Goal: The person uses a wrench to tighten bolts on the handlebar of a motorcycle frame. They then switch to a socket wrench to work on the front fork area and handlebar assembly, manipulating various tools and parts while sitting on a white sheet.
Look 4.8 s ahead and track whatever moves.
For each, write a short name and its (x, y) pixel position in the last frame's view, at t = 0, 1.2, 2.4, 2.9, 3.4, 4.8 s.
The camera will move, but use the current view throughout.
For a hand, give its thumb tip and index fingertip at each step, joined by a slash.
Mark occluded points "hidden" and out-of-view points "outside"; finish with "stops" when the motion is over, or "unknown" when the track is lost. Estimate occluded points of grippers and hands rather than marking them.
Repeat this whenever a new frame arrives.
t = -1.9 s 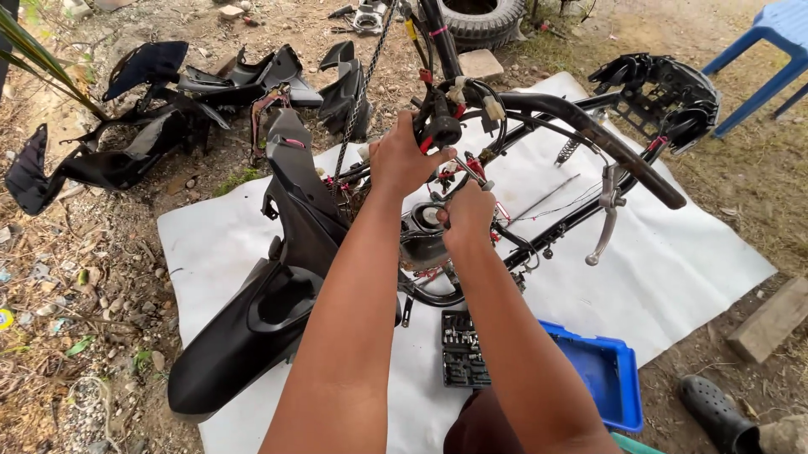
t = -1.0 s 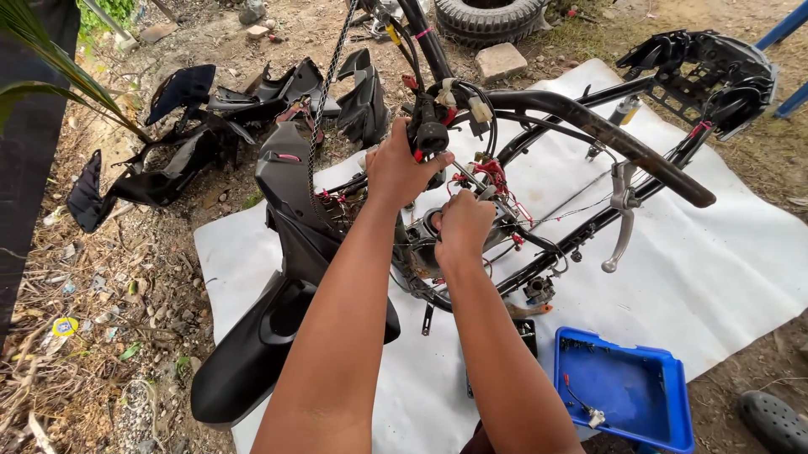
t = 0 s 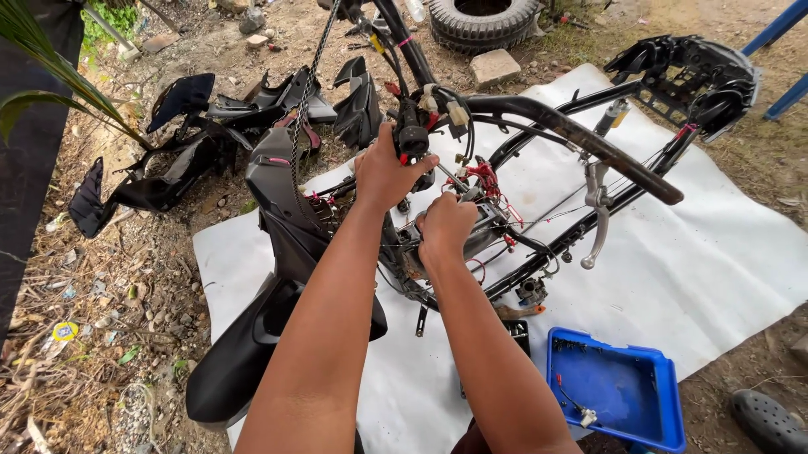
socket ratchet wrench: (463, 189) (464, 175) (450, 180) (447, 183) stops
stripped black motorcycle frame with handlebar: (439, 202) (421, 200) (418, 199) stops
left hand: (437, 161)/(395, 129) (426, 156)/(399, 134) (422, 154)/(392, 134) (423, 156)/(393, 139) (421, 155)/(391, 138) (414, 167)/(384, 140)
right hand: (443, 195)/(446, 205) (461, 210)/(463, 213) (456, 188)/(462, 196) (450, 192)/(449, 201) stops

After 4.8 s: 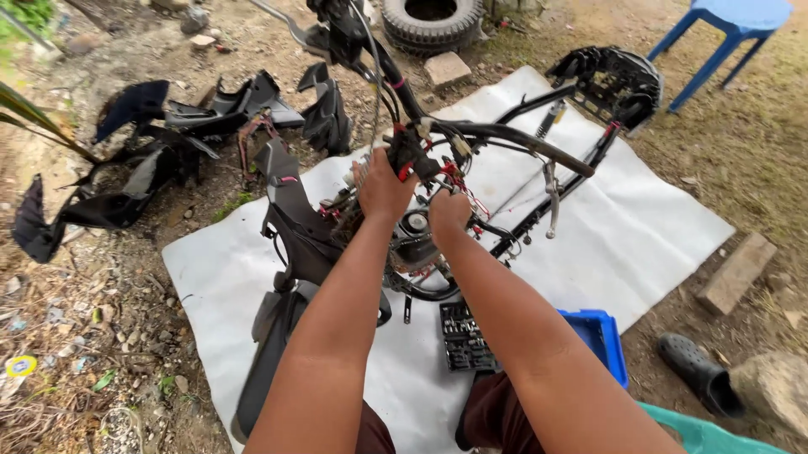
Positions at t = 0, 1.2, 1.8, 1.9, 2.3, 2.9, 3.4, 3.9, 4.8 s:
left hand: (417, 176)/(389, 153) (417, 169)/(404, 154) (426, 171)/(406, 157) (427, 171)/(406, 162) (432, 173)/(406, 160) (432, 174)/(405, 164) stops

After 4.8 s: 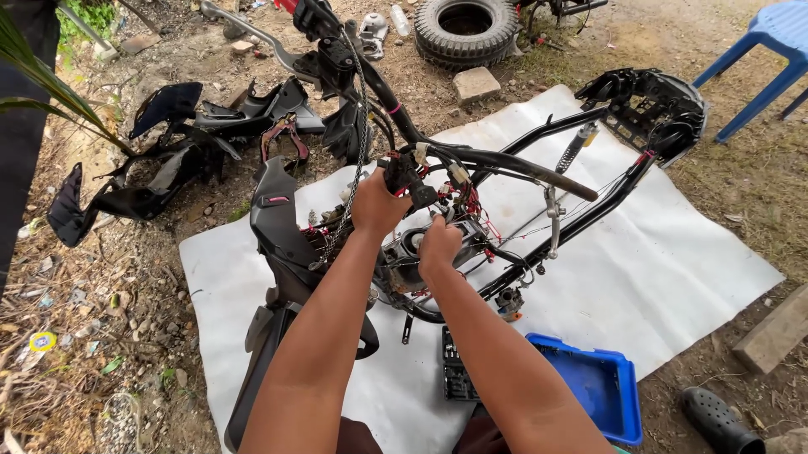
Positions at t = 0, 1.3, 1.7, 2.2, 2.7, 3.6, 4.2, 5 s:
socket ratchet wrench: (437, 213) (437, 214) (467, 224) (469, 214) (466, 217) (481, 196) (473, 206) (466, 209)
right hand: (438, 213)/(434, 230) (437, 215)/(436, 227) (458, 212)/(448, 218) (466, 208)/(445, 215) (461, 206)/(459, 210) (497, 177)/(481, 186) (503, 189)/(489, 206) (498, 210)/(479, 224)

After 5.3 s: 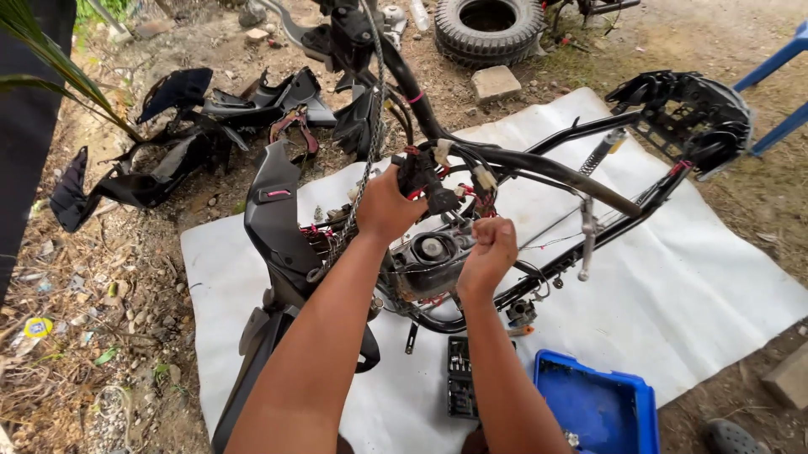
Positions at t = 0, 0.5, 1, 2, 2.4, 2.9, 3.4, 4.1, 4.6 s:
socket ratchet wrench: (481, 219) (477, 245) (475, 221) (487, 205) (490, 206) (497, 201) (498, 211) (495, 201) (488, 175)
left hand: (436, 195)/(415, 172) (455, 239)/(420, 231) (476, 206)/(483, 199) (488, 196)/(481, 197) (493, 197)/(486, 199) (494, 184)/(490, 195) (504, 193)/(493, 201) (488, 191)/(491, 200) (493, 169)/(488, 179)
right hand: (509, 224)/(490, 238) (502, 223)/(482, 230) (499, 242)/(494, 218) (576, 135)/(572, 167) (586, 134)/(579, 168) (593, 128)/(586, 157) (595, 129)/(588, 159) (591, 128)/(586, 156) (584, 128)/(581, 157)

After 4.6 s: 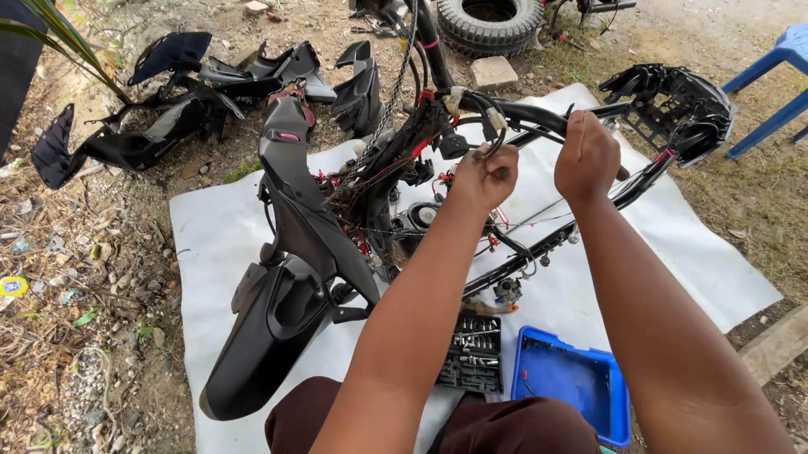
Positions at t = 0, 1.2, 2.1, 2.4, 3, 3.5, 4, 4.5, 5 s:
socket ratchet wrench: (487, 156) (408, 350) (427, 418) (442, 426) (454, 400) (456, 365) (440, 348) (457, 354) (460, 364)
left hand: (492, 151)/(488, 160) (404, 362)/(420, 377) (416, 440)/(412, 433) (426, 448)/(426, 443) (446, 432)/(449, 435) (439, 363)/(417, 346) (431, 172)/(410, 137) (423, 164)/(411, 133) (403, 154)/(405, 140)
right hand: (581, 113)/(575, 141) (443, 341)/(424, 325) (451, 378)/(434, 381) (458, 370)/(450, 390) (463, 364)/(457, 373) (467, 350)/(464, 364) (448, 346)/(444, 358) (466, 354)/(460, 362) (470, 360)/(465, 368)

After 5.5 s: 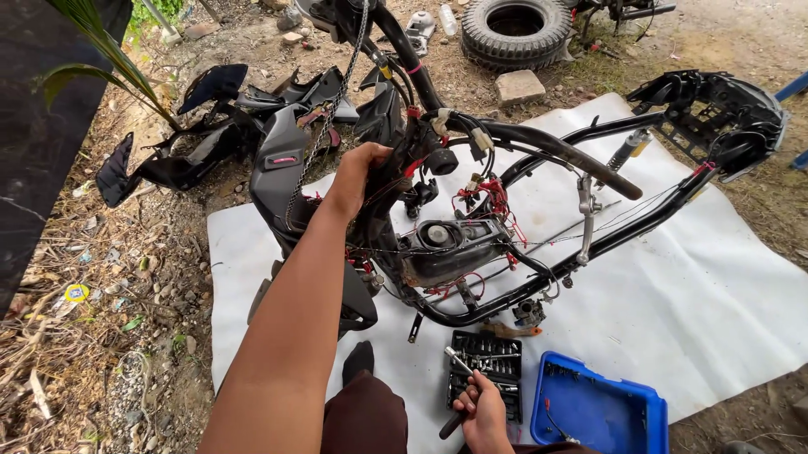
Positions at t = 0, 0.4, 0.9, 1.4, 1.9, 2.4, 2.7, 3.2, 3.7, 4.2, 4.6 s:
socket ratchet wrench: (467, 376) (469, 372) (486, 367) (461, 264) (339, 152) (368, 140) (370, 147) (377, 146) (377, 148) (368, 144) (364, 137)
stripped black motorcycle frame with handlebar: (442, 224) (442, 223) (433, 225) (444, 230) (443, 218) (438, 207) (435, 200) (440, 199) stops
left hand: (383, 149)/(395, 156) (389, 152)/(393, 165) (394, 179)/(378, 169) (401, 222)/(365, 170) (401, 230)/(365, 176) (388, 228)/(354, 173) (376, 225)/(346, 172) stops
right hand: (478, 372)/(473, 380) (480, 368)/(475, 376) (497, 363)/(491, 372) (463, 280)/(462, 265) (338, 139)/(331, 117) (360, 114)/(357, 111) (357, 121)/(354, 116) (353, 116)/(359, 120) (359, 119)/(360, 120) (330, 129)/(352, 124) (320, 127)/(368, 113)

